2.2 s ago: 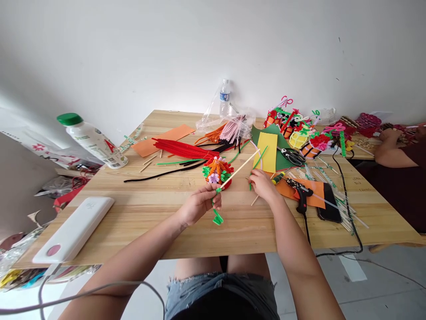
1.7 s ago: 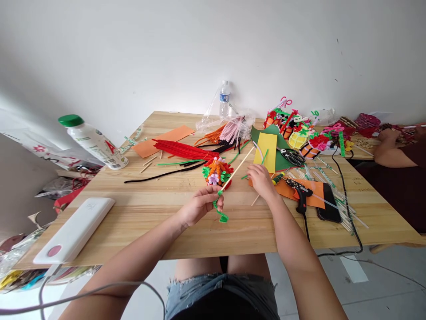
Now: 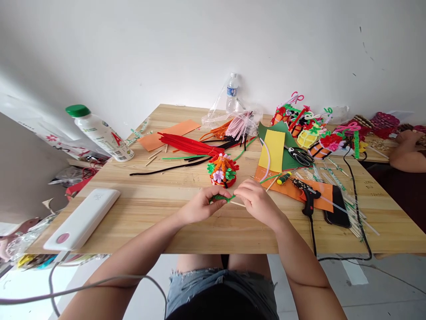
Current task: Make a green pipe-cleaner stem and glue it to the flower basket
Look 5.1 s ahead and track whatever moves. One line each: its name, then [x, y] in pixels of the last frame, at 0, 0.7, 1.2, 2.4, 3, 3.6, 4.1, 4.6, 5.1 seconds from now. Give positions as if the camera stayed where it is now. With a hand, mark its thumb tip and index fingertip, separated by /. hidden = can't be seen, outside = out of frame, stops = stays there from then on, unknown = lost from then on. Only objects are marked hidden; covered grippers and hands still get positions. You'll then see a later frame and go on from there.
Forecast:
wooden stick with green pipe-cleaner end: [230, 201] [229, 201] [227, 202] [231, 191] [228, 201] [230, 204] stops
green pipe cleaner: [260, 182] [261, 183] [259, 183] [259, 204] [255, 199] [249, 201] [249, 200] [249, 201] [256, 206]
left hand: [229, 204]/[231, 199] [228, 204]/[229, 201] [227, 204]/[226, 201] [223, 192]/[221, 191] [225, 198]/[223, 197] [231, 208]/[232, 208] [230, 209]/[230, 200] [228, 208]/[227, 201] [228, 207]/[225, 202]
right hand: [238, 192]/[232, 198] [238, 193]/[231, 199] [238, 195]/[229, 197] [229, 199]/[224, 197] [232, 197]/[227, 202] [231, 202]/[231, 206] [231, 199]/[230, 203] [233, 201]/[230, 202] [235, 197]/[227, 199]

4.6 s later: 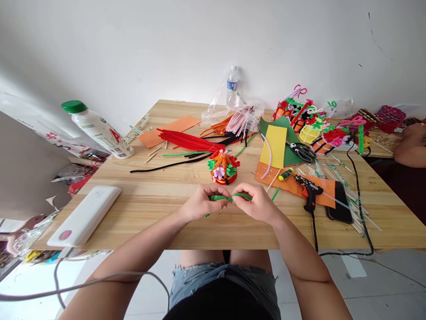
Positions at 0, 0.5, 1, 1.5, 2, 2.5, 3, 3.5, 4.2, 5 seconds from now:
wooden stick with green pipe-cleaner end: [230, 200] [231, 201] [226, 197] [231, 197] [233, 187] [229, 194] [231, 207] [229, 198] [228, 197] [228, 206]
green pipe cleaner: [250, 197] [258, 203] [252, 189] [259, 198] [257, 202] [264, 188] [260, 202] [259, 195] [244, 216] [260, 207]
left hand: [229, 205]/[229, 197] [229, 203]/[226, 198] [217, 193]/[216, 191] [222, 196]/[219, 195] [227, 196]/[223, 194] [224, 198]/[224, 197] [228, 213]/[230, 215] [227, 202]/[227, 202] [228, 198]/[223, 196] [226, 209]/[226, 212]
right hand: [234, 198]/[231, 198] [236, 193]/[228, 196] [264, 188]/[253, 187] [229, 197]/[222, 196] [229, 191]/[226, 198] [233, 192]/[228, 194] [233, 204]/[232, 206] [233, 198]/[228, 200] [231, 196]/[221, 193] [229, 206]/[230, 209]

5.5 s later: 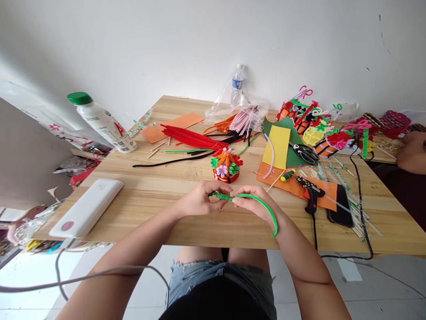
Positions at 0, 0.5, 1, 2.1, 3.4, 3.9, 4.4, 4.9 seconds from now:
wooden stick with green pipe-cleaner end: [230, 198] [230, 199] [229, 194] [231, 204] [231, 184] [230, 198] [232, 194] [229, 187]
green pipe cleaner: [262, 202] [263, 204] [250, 222] [266, 204] [248, 224] [270, 205] [273, 187] [259, 237]
left hand: [227, 202]/[232, 196] [227, 202]/[228, 202] [228, 197]/[227, 197] [231, 210]/[227, 213] [225, 185]/[222, 183] [228, 200]/[226, 204] [224, 196]/[222, 194] [225, 191]/[224, 193]

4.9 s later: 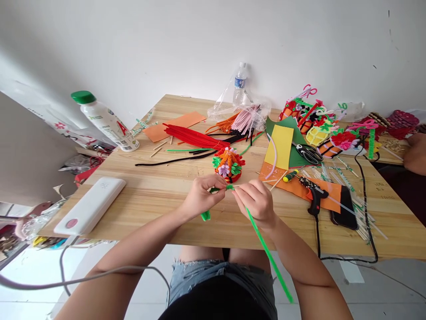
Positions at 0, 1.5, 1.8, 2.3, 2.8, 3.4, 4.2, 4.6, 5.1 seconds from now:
wooden stick with green pipe-cleaner end: [231, 187] [232, 196] [234, 207] [233, 182] [233, 198] [231, 200] [234, 189] [231, 190] [234, 195]
green pipe cleaner: [261, 238] [270, 200] [260, 182] [253, 224] [259, 177] [253, 178] [264, 182] [252, 221] [264, 184]
left hand: [228, 191]/[226, 193] [228, 198]/[226, 203] [228, 207]/[223, 206] [226, 184]/[223, 184] [227, 198]/[224, 202] [231, 201]/[234, 201] [232, 192]/[233, 199] [228, 189]/[228, 195] [231, 197]/[234, 202]
right hand: [235, 192]/[234, 196] [235, 192]/[238, 197] [235, 201]/[239, 212] [235, 191]/[232, 191] [234, 193]/[239, 201] [228, 194]/[235, 203] [237, 187]/[236, 191] [233, 195]/[233, 201] [240, 190]/[239, 199]

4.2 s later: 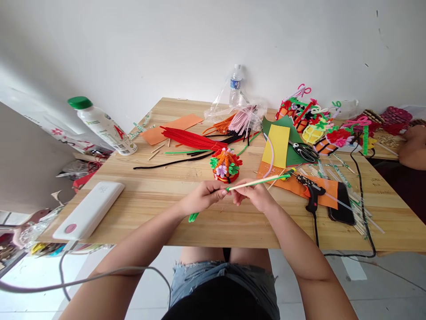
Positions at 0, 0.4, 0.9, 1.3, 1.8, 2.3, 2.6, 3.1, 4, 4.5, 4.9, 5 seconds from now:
wooden stick with green pipe-cleaner end: [231, 188] [228, 189] [231, 195] [228, 187] [232, 200] [229, 188] [232, 199] [228, 179] [229, 180] [232, 197] [230, 182] [229, 178]
green pipe cleaner: [261, 180] [250, 219] [261, 182] [245, 214] [256, 187] [241, 207] [255, 187] [242, 199] [243, 198] [249, 188] [245, 186] [240, 185]
left hand: [229, 192]/[230, 198] [226, 189]/[226, 194] [228, 196]/[231, 201] [224, 186]/[225, 192] [228, 199]/[233, 203] [224, 187]/[225, 191] [227, 198]/[231, 202] [222, 181]/[225, 183] [223, 181]/[225, 186] [225, 195]/[228, 199] [225, 185]/[228, 188] [224, 181]/[226, 186]
right hand: [234, 186]/[233, 191] [231, 195]/[231, 201] [237, 189]/[237, 199] [230, 195]/[232, 201] [237, 192]/[240, 202] [232, 192]/[235, 201] [236, 191]/[239, 201] [234, 190]/[234, 197] [235, 188]/[234, 193] [234, 191]/[241, 201] [240, 184]/[234, 191] [238, 185]/[233, 188]

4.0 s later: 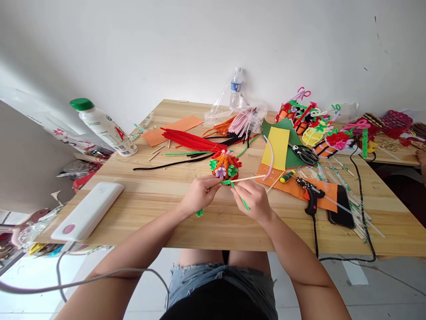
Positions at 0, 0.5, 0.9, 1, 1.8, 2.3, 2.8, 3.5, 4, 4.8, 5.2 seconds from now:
wooden stick with green pipe-cleaner end: [228, 182] [231, 199] [229, 184] [228, 180] [230, 186] [229, 189] [232, 200] [229, 185] [231, 196] [229, 184] [231, 192]
green pipe cleaner: [242, 200] [248, 190] [243, 188] [239, 187] [234, 186] [233, 189] [237, 202] [234, 185] [237, 197] [234, 183] [236, 193]
left hand: [222, 183]/[224, 188] [224, 197]/[227, 201] [224, 187]/[227, 191] [223, 183]/[225, 188] [222, 188]/[227, 191] [220, 187]/[224, 190] [224, 197]/[228, 200] [222, 186]/[224, 191] [222, 193]/[225, 196] [222, 185]/[222, 192] [221, 190]/[224, 192]
right hand: [234, 190]/[233, 195] [233, 193]/[240, 203] [239, 187]/[232, 193] [237, 187]/[232, 190] [240, 188]/[236, 197] [234, 187]/[236, 195] [240, 196]/[243, 203] [236, 185]/[239, 192] [237, 193]/[244, 197] [237, 186]/[238, 192] [236, 189]/[241, 194]

